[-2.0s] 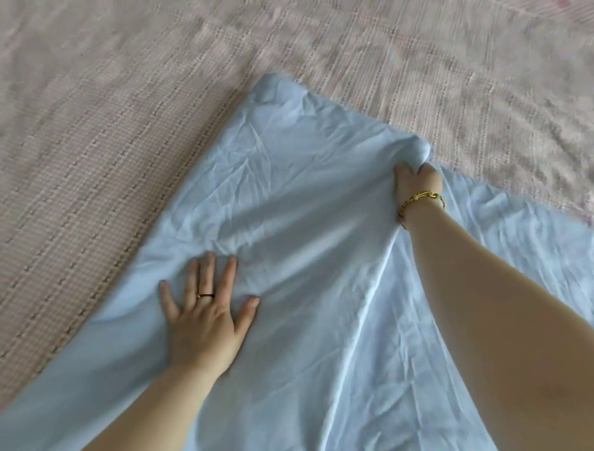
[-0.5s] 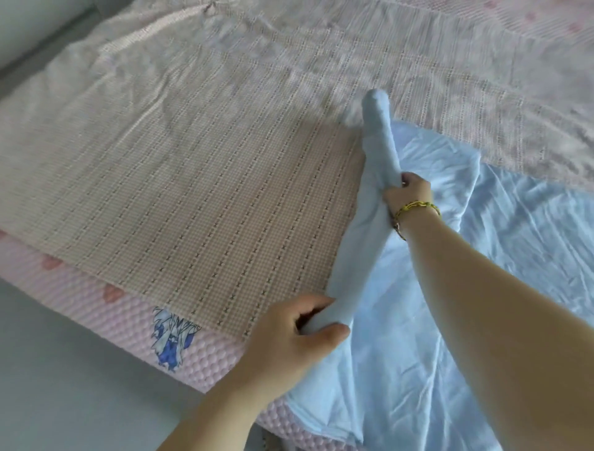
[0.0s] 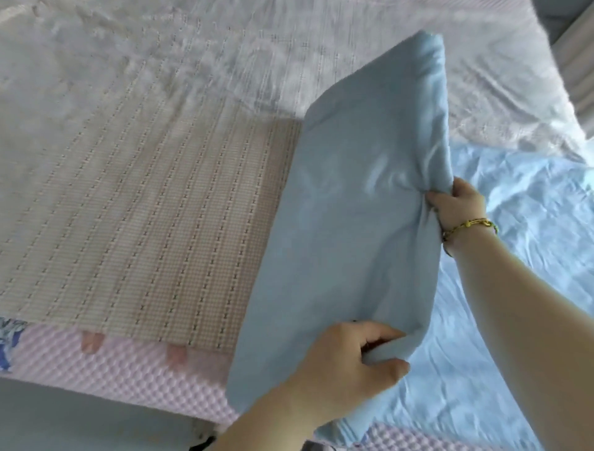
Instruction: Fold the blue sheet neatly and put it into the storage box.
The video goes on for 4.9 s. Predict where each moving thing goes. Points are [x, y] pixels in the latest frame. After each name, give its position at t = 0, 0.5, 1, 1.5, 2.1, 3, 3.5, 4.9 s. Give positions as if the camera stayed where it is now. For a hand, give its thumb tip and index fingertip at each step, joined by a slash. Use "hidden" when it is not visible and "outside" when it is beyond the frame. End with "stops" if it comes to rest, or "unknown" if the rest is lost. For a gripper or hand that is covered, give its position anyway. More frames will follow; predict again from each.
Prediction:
light blue sheet: [381, 251] [434, 270] [421, 251] [450, 287] [465, 299] [452, 292] [444, 254] [570, 314]
left hand: [410, 359]/[417, 336] [333, 282]/[310, 263] [310, 273]/[281, 258] [306, 315]/[299, 315] [289, 335]/[276, 351] [311, 369]/[303, 358] [341, 387]/[340, 358] [500, 296]/[490, 296]
right hand: [429, 199]/[423, 193] [459, 214]/[452, 221] [445, 194]/[440, 201] [428, 330]/[428, 326] [466, 365]/[459, 327] [293, 251]/[328, 223] [348, 213]/[344, 203] outside

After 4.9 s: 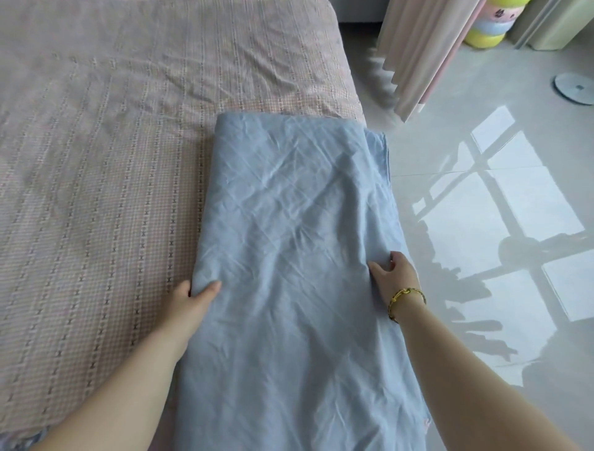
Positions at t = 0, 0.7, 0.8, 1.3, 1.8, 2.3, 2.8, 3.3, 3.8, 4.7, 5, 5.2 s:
light blue sheet: [297, 279] [295, 267] [295, 265] [306, 268] [305, 265] [292, 255] [289, 247] [282, 259] [291, 266] [297, 262] [305, 234] [321, 176]
left hand: [219, 281]/[213, 284] [400, 422]/[407, 352] [395, 409]/[403, 350] [384, 412]/[377, 360] [366, 303]/[378, 319] [357, 308]/[347, 316] [350, 309]/[340, 313] [360, 309]/[343, 314] [345, 336]/[354, 347] [372, 350]/[364, 330] [361, 297]/[380, 285] [358, 198]/[363, 206]
right hand: [369, 261]/[375, 264] [422, 368]/[428, 362] [426, 381]/[433, 373] [450, 382]/[457, 396] [395, 382]/[391, 366] [384, 360]/[380, 330] [371, 172]/[382, 169] [322, 172]/[325, 148] [380, 291]/[374, 277] [379, 355]/[369, 339] [394, 245]/[381, 230] [355, 223]/[347, 207]

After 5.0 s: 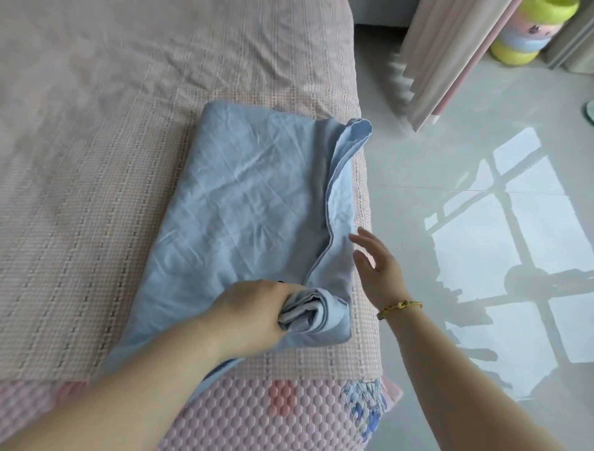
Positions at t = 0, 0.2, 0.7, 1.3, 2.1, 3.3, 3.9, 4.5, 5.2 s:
light blue sheet: [251, 228] [282, 172] [287, 200] [271, 191] [268, 185] [236, 223] [244, 214] [137, 143] hidden
left hand: [297, 299]/[322, 290] [307, 198]/[309, 206] [329, 165]/[325, 166] [309, 134]/[310, 128] [230, 123]/[196, 97] [232, 193]/[229, 172] [181, 201]/[179, 209] outside unknown
right hand: [354, 252]/[345, 236] [318, 225]/[317, 208] [357, 178]/[359, 164] [321, 142]/[314, 147] [326, 132]/[332, 141] [231, 206]/[238, 187] [304, 195]/[305, 202] [252, 38]/[256, 54] unknown

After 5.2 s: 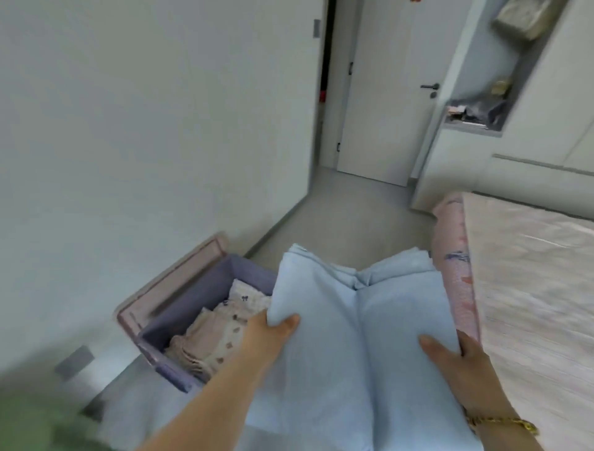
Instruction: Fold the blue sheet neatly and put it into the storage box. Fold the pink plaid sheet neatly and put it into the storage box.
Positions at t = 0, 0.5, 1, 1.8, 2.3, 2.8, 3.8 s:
light blue sheet: [357, 358] [186, 323] [199, 279] [236, 299] [240, 306] [240, 312] hidden
left hand: [299, 311]/[289, 309] [137, 311]/[147, 304] [177, 272]/[170, 271] [211, 284]/[211, 279] [230, 300]/[229, 289] [230, 305]/[225, 292] [248, 160]/[257, 159]
right hand: [417, 336]/[426, 329] [233, 300]/[240, 297] [225, 266]/[231, 262] [256, 311]/[259, 312] [244, 309]/[257, 304] [246, 313]/[257, 309] [282, 187]/[275, 177]

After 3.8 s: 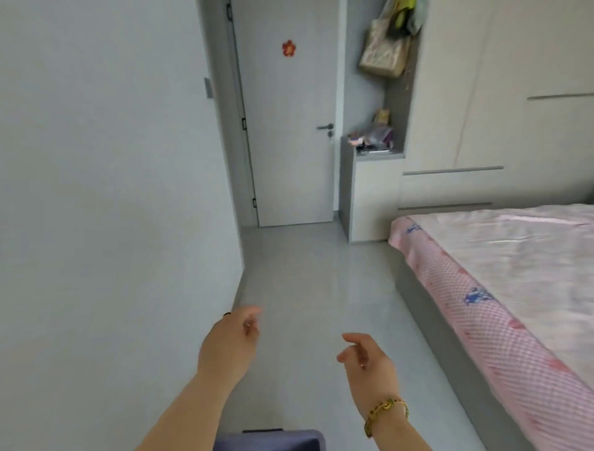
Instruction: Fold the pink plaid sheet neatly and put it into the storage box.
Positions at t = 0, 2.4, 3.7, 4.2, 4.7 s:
pink plaid sheet: [538, 274] [538, 274] hidden outside outside

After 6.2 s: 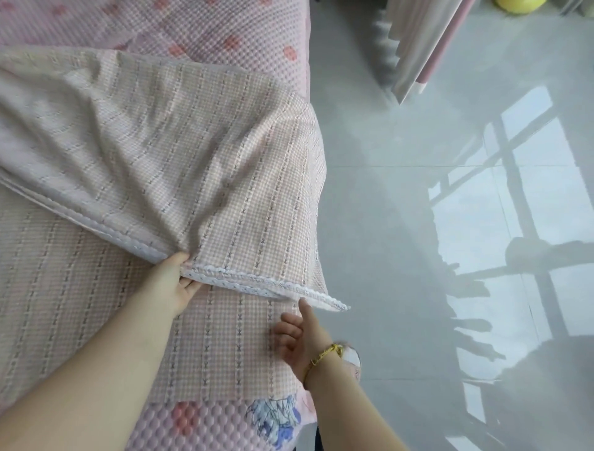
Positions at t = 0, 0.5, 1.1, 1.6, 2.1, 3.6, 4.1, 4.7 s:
pink plaid sheet: [148, 195] [146, 202] [162, 209] [174, 208] [185, 209] [200, 226] [227, 238] [225, 260]
left hand: [194, 250]/[199, 247] [182, 284]/[187, 259] [233, 284]/[237, 287] [253, 247]/[257, 250] [257, 307]/[262, 312] [196, 319]/[201, 317] [197, 331]/[205, 332] [230, 365]/[242, 367]
right hand: [295, 298]/[292, 319] [304, 277]/[303, 270] [277, 297]/[261, 298] [314, 290]/[311, 289] [295, 288]/[331, 302] [348, 309]/[346, 309] [273, 340]/[269, 350] [293, 376]/[296, 387]

